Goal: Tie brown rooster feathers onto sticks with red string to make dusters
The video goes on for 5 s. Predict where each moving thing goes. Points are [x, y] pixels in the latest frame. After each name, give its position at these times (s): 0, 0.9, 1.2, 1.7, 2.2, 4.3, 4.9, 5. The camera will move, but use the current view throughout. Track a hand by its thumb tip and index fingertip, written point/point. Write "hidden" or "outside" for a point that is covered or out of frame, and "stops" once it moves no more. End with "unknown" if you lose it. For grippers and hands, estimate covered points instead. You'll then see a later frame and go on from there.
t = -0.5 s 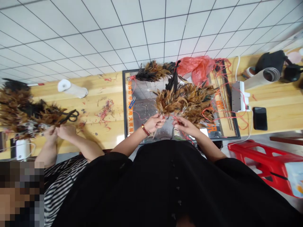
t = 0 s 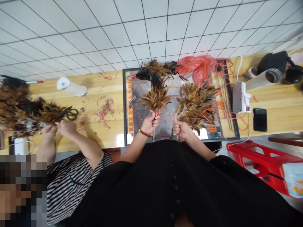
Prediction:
partly made feather duster: [156, 98] [153, 101] [156, 99] [152, 99] [163, 103] [162, 99] [163, 102] [167, 101]
red binding string: [168, 116] [172, 126] [174, 127] [171, 126] [186, 131] hidden [169, 121] [171, 120]
left hand: [157, 112]/[159, 115] [154, 113]/[156, 115] [157, 113]/[158, 116] [157, 111]/[153, 117] [162, 118]/[159, 121] [162, 118]/[154, 123] [162, 120]/[162, 121] [164, 120]/[164, 122]
right hand: [172, 119]/[176, 124] [169, 106]/[167, 105] [160, 114]/[158, 116] [164, 112]/[165, 109] [165, 113]/[166, 114] unknown

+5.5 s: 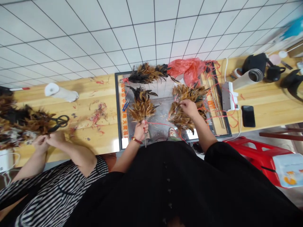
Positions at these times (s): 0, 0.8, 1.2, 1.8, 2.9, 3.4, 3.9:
partly made feather duster: [142, 106] [144, 103] [145, 105] [144, 105] [165, 129] [159, 141] [149, 97]
red binding string: [160, 124] [173, 132] hidden hidden [178, 129] [171, 125] [162, 121]
brown feather tuft: [179, 101] [157, 106] [153, 110] hidden hidden hidden hidden
left hand: [146, 118]/[146, 123] [149, 114]/[149, 120] [144, 113]/[149, 122] [151, 116]/[149, 123] [150, 126]/[148, 126] [140, 133]/[144, 129] [151, 114]/[147, 121]
right hand: [181, 106]/[179, 106] [155, 113]/[157, 116] [150, 121]/[150, 120] [152, 119]/[155, 115] [154, 115]/[156, 116] unknown

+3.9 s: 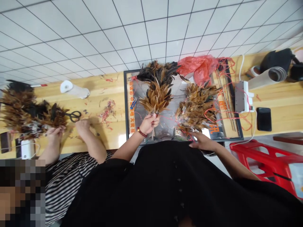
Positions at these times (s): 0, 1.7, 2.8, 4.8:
partly made feather duster: [158, 95] hidden hidden [169, 116]
red binding string: [170, 120] hidden [166, 118] [184, 134]
right hand: [188, 144]/[186, 135] [165, 120]/[166, 122] [166, 118]/[166, 121] [179, 133]/[181, 135]

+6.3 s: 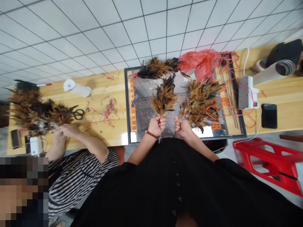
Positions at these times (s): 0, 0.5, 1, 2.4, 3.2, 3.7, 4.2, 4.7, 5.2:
partly made feather duster: [164, 98] [173, 104] [161, 96] [157, 97] [160, 95] [153, 96] [151, 96] [150, 96] [146, 97]
red binding string: [170, 118] [168, 122] [166, 121] hidden [163, 116] [167, 123] stops
small brown feather tuft: hidden hidden hidden hidden hidden [174, 107] [179, 96] [173, 94] [173, 94]
left hand: [162, 115]/[160, 118] [165, 119]/[162, 120] [161, 114]/[161, 119] [157, 109]/[160, 117] [160, 111]/[159, 116] [154, 110]/[157, 117] [152, 109]/[155, 116] stops
right hand: [173, 117]/[178, 121] [169, 121]/[174, 125] [169, 122]/[172, 126] [159, 114]/[164, 117] [163, 118]/[165, 120] [173, 110]/[175, 114] [175, 103]/[176, 95] [204, 101]/[201, 98] [192, 99]/[190, 95]

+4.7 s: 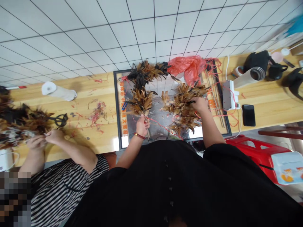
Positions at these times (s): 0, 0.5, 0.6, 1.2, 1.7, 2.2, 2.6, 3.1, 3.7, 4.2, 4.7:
partly made feather duster: [141, 99] [138, 100] [136, 101] [132, 104] [146, 100] [148, 100] [149, 98] [145, 96] [162, 103] [163, 126] [164, 91]
red binding string: [160, 126] [159, 125] [159, 125] [158, 124] [166, 132] [165, 129] [164, 127] [151, 120] [150, 118] [174, 126] [164, 131]
long dark feather: hidden hidden hidden [169, 113] [156, 109] [157, 106] [158, 107] [152, 111] [152, 114] [151, 118] [151, 122]
left hand: [143, 111]/[147, 117] [142, 112]/[145, 118] [139, 113]/[144, 118] [138, 116]/[144, 119] [145, 112]/[152, 120] [151, 126]/[150, 121] [155, 127]/[152, 121] [150, 111]/[146, 117] [150, 119]/[146, 119] [148, 118]/[143, 120] [144, 114]/[139, 117]
right hand: [193, 103]/[190, 100] [183, 101]/[181, 97] [179, 104]/[178, 104] [168, 117]/[171, 119] [150, 117]/[153, 117] [151, 115]/[157, 115] [151, 116]/[155, 114] [151, 118]/[153, 119] [152, 118]/[153, 122] [147, 111]/[149, 112] [152, 114]/[153, 117]

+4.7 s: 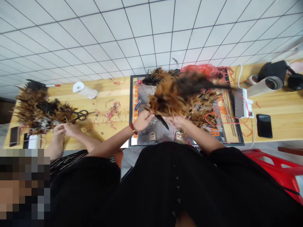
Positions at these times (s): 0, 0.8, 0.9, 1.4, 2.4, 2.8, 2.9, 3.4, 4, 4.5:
partly made feather duster: [176, 93] [147, 97] [144, 101] [147, 103] [157, 98] [150, 96] [154, 98] [171, 99] [171, 131] hidden
red binding string: [173, 131] [162, 122] [164, 122] [165, 127] [174, 133] [162, 115] [165, 114] [181, 133] [179, 128] [185, 114]
long dark feather: [162, 121] [140, 114] [137, 117] [140, 119] [149, 113] [142, 109] [144, 111] hidden hidden hidden
brown feather tuft: hidden hidden hidden [178, 100] [163, 104] [158, 101] [160, 103] hidden hidden hidden
left hand: [156, 113]/[152, 115] [152, 112]/[150, 118] [151, 114]/[150, 119] [154, 116]/[153, 121] [162, 112]/[162, 118] [155, 108]/[154, 115] [157, 110]/[155, 116] [162, 119]/[158, 117] [153, 117]/[152, 118] unknown
right hand: [163, 114]/[163, 117] [170, 125]/[171, 128] [174, 118]/[174, 120] [176, 103]/[178, 103] [165, 113]/[165, 115] [165, 117]/[166, 118] [169, 113]/[169, 116] [164, 114]/[163, 117] [158, 114]/[161, 114] [170, 122]/[174, 123]

